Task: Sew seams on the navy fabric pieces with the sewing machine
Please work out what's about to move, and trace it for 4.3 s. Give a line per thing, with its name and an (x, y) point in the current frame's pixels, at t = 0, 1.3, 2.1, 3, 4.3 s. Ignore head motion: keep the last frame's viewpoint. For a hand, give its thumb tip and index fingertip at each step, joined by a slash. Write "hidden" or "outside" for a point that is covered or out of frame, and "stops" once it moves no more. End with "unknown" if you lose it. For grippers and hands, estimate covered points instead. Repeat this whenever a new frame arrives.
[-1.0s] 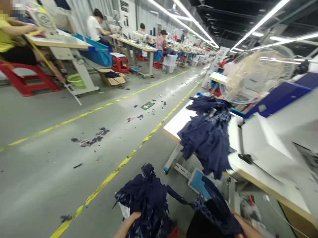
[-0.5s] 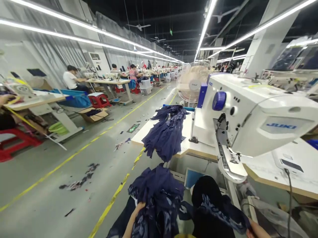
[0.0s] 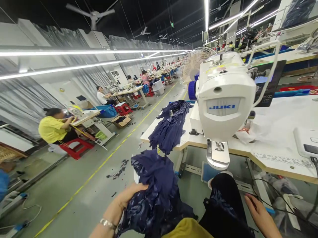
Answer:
bundle of navy fabric pieces: (154, 188) (172, 180) (162, 173) (172, 171) hidden
navy patterned fabric piece: (221, 205) (227, 194) hidden hidden hidden
left hand: (152, 186)/(153, 183) (175, 208)/(171, 175) (167, 193)/(165, 168) (181, 195)/(184, 173) unknown
right hand: (245, 199)/(243, 197) (229, 184)/(229, 178) (178, 186)/(179, 178) unknown

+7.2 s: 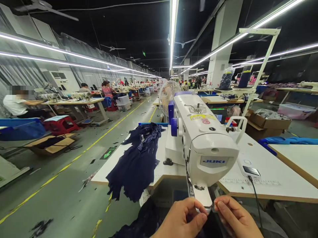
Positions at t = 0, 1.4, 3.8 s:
left hand: (207, 216)/(205, 218) (193, 195)/(192, 196) (194, 196)/(192, 194)
right hand: (218, 201)/(214, 206) (234, 202)/(233, 203) unknown

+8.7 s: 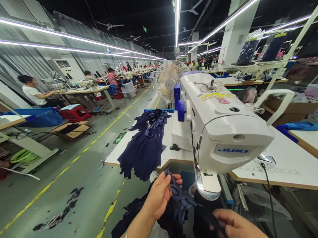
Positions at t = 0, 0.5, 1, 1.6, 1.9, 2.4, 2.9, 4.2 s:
navy patterned fabric piece: (189, 206) (208, 220) (215, 221) (212, 188) (213, 188) (213, 188) (214, 186) (216, 186)
left hand: (172, 174)/(174, 174) outside/(218, 213) (211, 213)/(206, 224) (201, 173)/(198, 166) (201, 171)/(197, 165) stops
right hand: (219, 226)/(211, 232) (218, 233)/(206, 218) (225, 223)/(220, 220) (219, 172)/(215, 172) (220, 171)/(216, 168) (218, 172)/(212, 164) (218, 171)/(211, 162) (220, 171)/(214, 160)

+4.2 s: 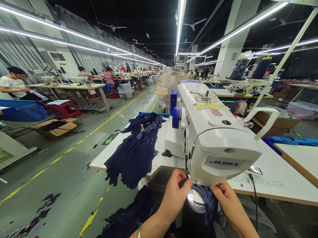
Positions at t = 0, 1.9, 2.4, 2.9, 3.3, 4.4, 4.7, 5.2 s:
navy patterned fabric piece: hidden hidden hidden hidden (142, 231) (146, 237) (145, 230) (117, 218)
left hand: (192, 180)/(188, 175) outside (124, 217)/(121, 215) (138, 237)/(141, 232) outside/(134, 233) outside/(144, 223) (134, 224)/(142, 211) (111, 192)/(112, 199)

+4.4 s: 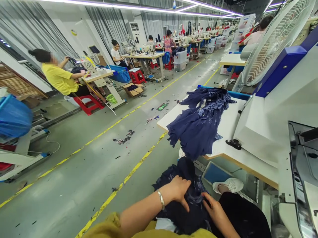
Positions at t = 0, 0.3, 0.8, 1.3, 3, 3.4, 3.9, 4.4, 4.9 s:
navy patterned fabric piece: (191, 195) (193, 192) (175, 170) (160, 162) (176, 172) (179, 168) (176, 159) (170, 165) (172, 177)
left hand: (189, 211)/(190, 184) (184, 181)/(191, 176) (172, 149)/(172, 154) (149, 139)/(147, 145) (164, 133)/(162, 130) (169, 131)/(166, 128) (159, 142)/(163, 141) (144, 143)/(150, 147) (173, 163)/(174, 162)
right hand: (202, 199)/(200, 197) (211, 197)/(207, 193) (193, 204)/(193, 187) (185, 202)/(182, 188) (192, 196)/(176, 171) (186, 195)/(175, 200) (178, 158)/(184, 167) (188, 161)/(188, 167) (180, 181)/(176, 173)

